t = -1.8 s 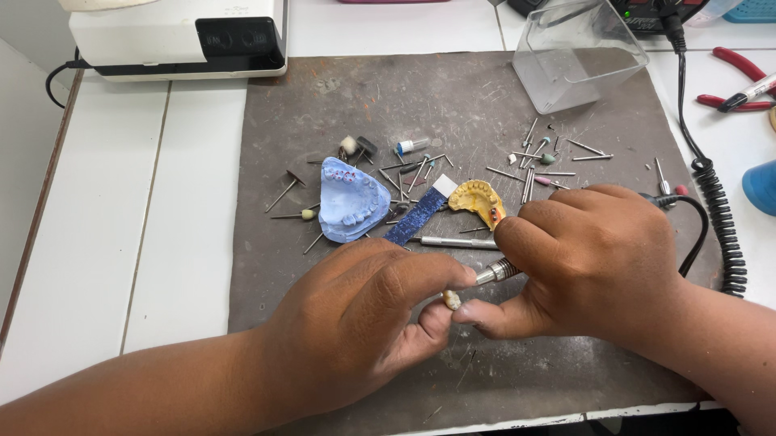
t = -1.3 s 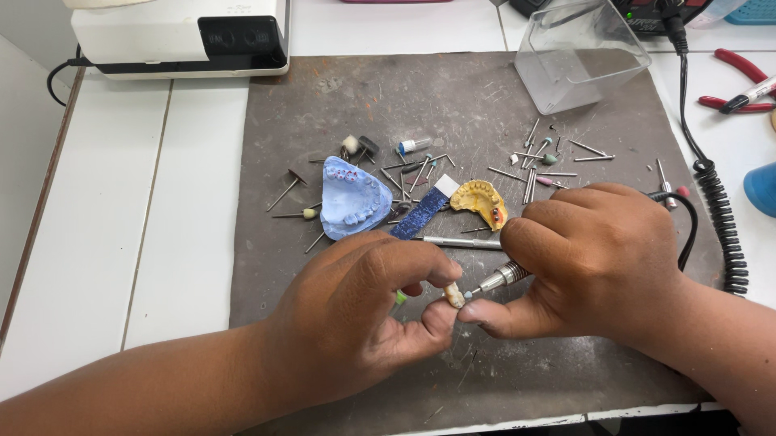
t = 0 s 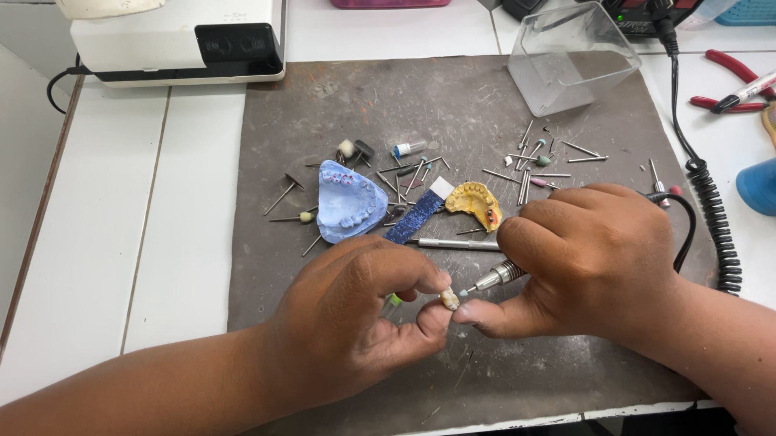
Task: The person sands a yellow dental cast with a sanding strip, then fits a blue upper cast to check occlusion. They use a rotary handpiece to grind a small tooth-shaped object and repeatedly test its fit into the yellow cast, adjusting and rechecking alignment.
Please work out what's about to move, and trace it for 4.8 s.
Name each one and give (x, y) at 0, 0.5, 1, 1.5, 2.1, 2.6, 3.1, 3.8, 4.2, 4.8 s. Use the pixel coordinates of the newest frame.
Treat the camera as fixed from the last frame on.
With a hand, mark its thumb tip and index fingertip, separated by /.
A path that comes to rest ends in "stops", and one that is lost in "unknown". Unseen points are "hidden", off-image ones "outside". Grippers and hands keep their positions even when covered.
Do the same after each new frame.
black and silver rotary handpiece: (508, 271) (503, 278) (502, 276) (500, 275) (497, 273) (495, 275) (495, 276) (493, 278) (505, 277) (533, 328)
left hand: (448, 316)/(425, 272) (446, 313)/(423, 271) (446, 313)/(426, 273) (445, 313)/(425, 273) (441, 310)/(427, 270) (439, 307)/(429, 267) (439, 305)/(432, 270) (437, 305)/(434, 273) (443, 306)/(431, 278) (438, 324)/(426, 247)
right hand: (453, 302)/(537, 262) (452, 306)/(531, 262) (451, 302)/(531, 262) (448, 302)/(533, 264) (446, 300)/(531, 260) (445, 299)/(533, 266) (442, 300)/(535, 266) (441, 303)/(535, 268) (449, 303)/(531, 261) (462, 310)/(495, 275)

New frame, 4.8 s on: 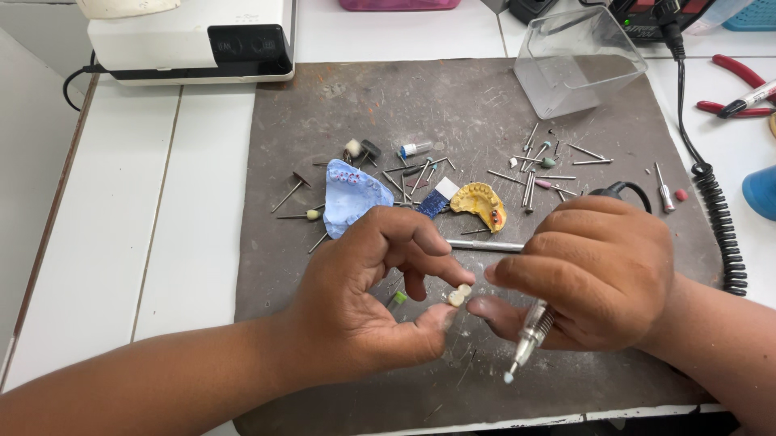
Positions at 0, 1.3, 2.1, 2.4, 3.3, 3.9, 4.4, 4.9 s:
small ivory tooth-shaped dental bridge: (458, 294) (468, 294) (469, 285) (470, 285) (468, 289) (467, 290) (469, 285) (466, 280)
black and silver rotary handpiece: (538, 322) (526, 316) (527, 263) (524, 260) (520, 261) stops
left hand: (445, 319)/(433, 242) (452, 297)/(457, 200) (457, 283)/(451, 227) (458, 283)/(455, 234) (455, 284)/(452, 238) (456, 283)/(452, 237) (454, 282)/(447, 236) (453, 279)/(445, 235)
right hand: (468, 305)/(501, 271) (469, 316)/(481, 276) (464, 297)/(549, 252) (464, 298)/(544, 248) (462, 297)/(539, 252) (461, 298)/(539, 251) (460, 295)/(540, 246) (459, 295)/(544, 252)

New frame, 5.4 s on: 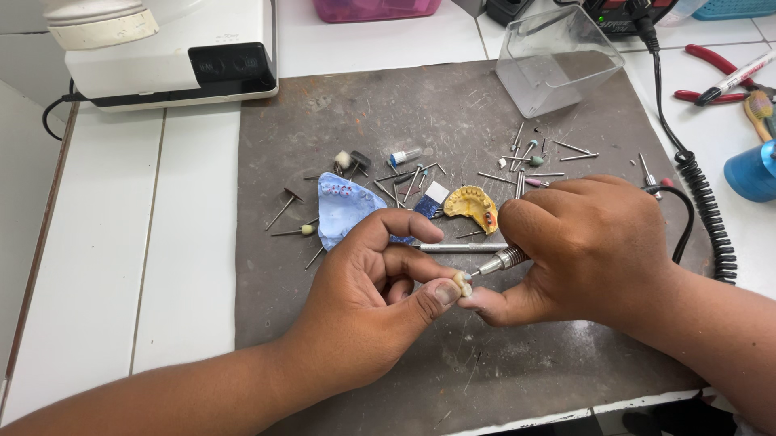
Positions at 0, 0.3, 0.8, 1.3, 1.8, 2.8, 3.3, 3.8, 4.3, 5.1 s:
small ivory tooth-shaped dental bridge: (462, 283) (460, 282) (460, 281) (462, 281) (461, 283) (466, 300) (464, 295) (465, 302) stops
left hand: (449, 286)/(437, 241) (447, 284)/(436, 240) (445, 281)/(432, 240) (445, 279)/(432, 240) (447, 280)/(433, 240) (451, 293)/(438, 247) (450, 289)/(436, 247) (449, 294)/(436, 250) (451, 295)/(436, 251) (453, 298)/(441, 258)
right hand: (456, 297)/(538, 249) (457, 295)/(535, 246) (457, 292)/(539, 249) (456, 292)/(539, 250) (457, 295)/(537, 248) (457, 311)/(530, 251) (455, 308)/(535, 250) (453, 311)/(532, 252) (455, 316)/(532, 253) (456, 322)/(535, 258)

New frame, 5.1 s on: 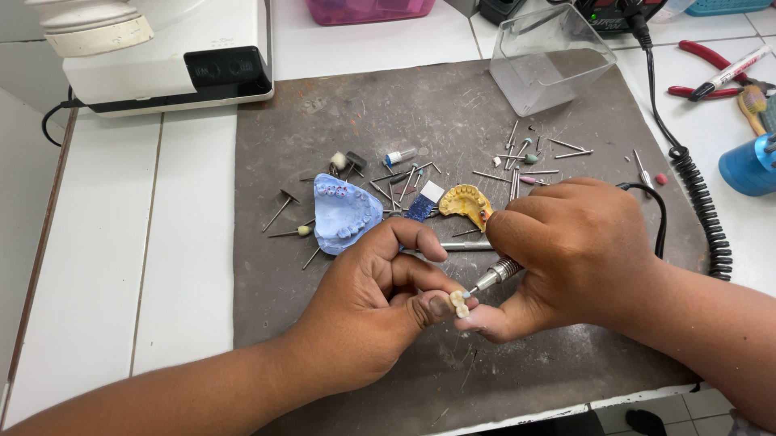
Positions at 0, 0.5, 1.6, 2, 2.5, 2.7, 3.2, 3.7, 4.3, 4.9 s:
right hand: (452, 320)/(530, 255) (452, 325)/(525, 258) (452, 321)/(526, 251) (448, 314)/(532, 248) (447, 306)/(537, 247) (448, 306)/(536, 246) (449, 303)/(532, 242) (448, 313)/(537, 251) (444, 318)/(534, 258) (456, 308)/(537, 255)

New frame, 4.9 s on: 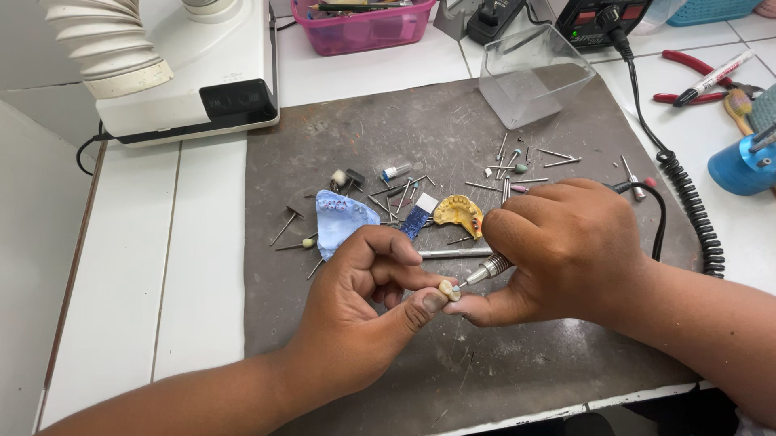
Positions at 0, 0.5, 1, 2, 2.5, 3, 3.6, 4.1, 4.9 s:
small ivory tooth-shaped dental bridge: (449, 291) (448, 289) (447, 287) (446, 286) (442, 310) (447, 334) (446, 339) (444, 335) (368, 292)
black and silver rotary handpiece: (497, 263) (493, 263) (492, 261) (498, 256) (497, 269) (491, 284) (486, 294) (487, 282) (493, 209)
left hand: (434, 296)/(418, 264) (434, 298)/(417, 265) (432, 296)/(414, 268) (430, 293)/(414, 267) (428, 306)/(433, 248) (432, 329)/(448, 252) (433, 332)/(450, 255) (429, 332)/(445, 257) (358, 299)/(368, 272)
right hand: (446, 304)/(519, 251) (443, 300)/(515, 246) (440, 297)/(522, 250) (442, 297)/(526, 248) (443, 321)/(518, 252) (445, 335)/(513, 264) (444, 337)/(513, 272) (451, 323)/(513, 258) (495, 232)/(483, 206)

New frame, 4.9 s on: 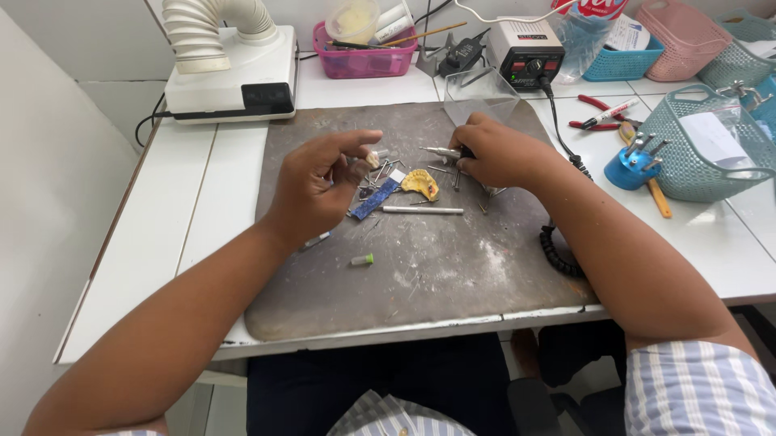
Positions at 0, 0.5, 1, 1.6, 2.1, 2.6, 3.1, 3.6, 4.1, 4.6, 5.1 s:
small ivory tooth-shaped dental bridge: (372, 159) (337, 144) (379, 164) (410, 187) (427, 185) hidden hidden hidden (444, 196) (441, 194) (439, 192)
black and silver rotary handpiece: (463, 154) (465, 165) (490, 142) stops
yellow dental cast: (420, 183) (420, 183) (420, 183) (420, 183) (420, 183) (420, 183) (445, 177) (437, 205) (417, 207) (416, 212) (417, 214)
left hand: (365, 166)/(373, 141) (335, 153)/(341, 139) (376, 175)/(379, 158) (411, 198)/(402, 187) (410, 200)/(401, 177) (396, 203)/(397, 191) (399, 197)/(400, 186) (413, 201)/(403, 150) (402, 181)/(412, 171) (404, 186)/(412, 177) (404, 186)/(413, 182)
right hand: (464, 168)/(457, 152) (461, 169)/(457, 147) (452, 173)/(442, 144) (421, 197)/(413, 187) (434, 189)/(436, 184) (462, 158)/(454, 146) (445, 181)/(462, 170) (446, 185)/(447, 187) (451, 192)/(436, 198) (455, 189)/(443, 190) (450, 196)/(439, 189)

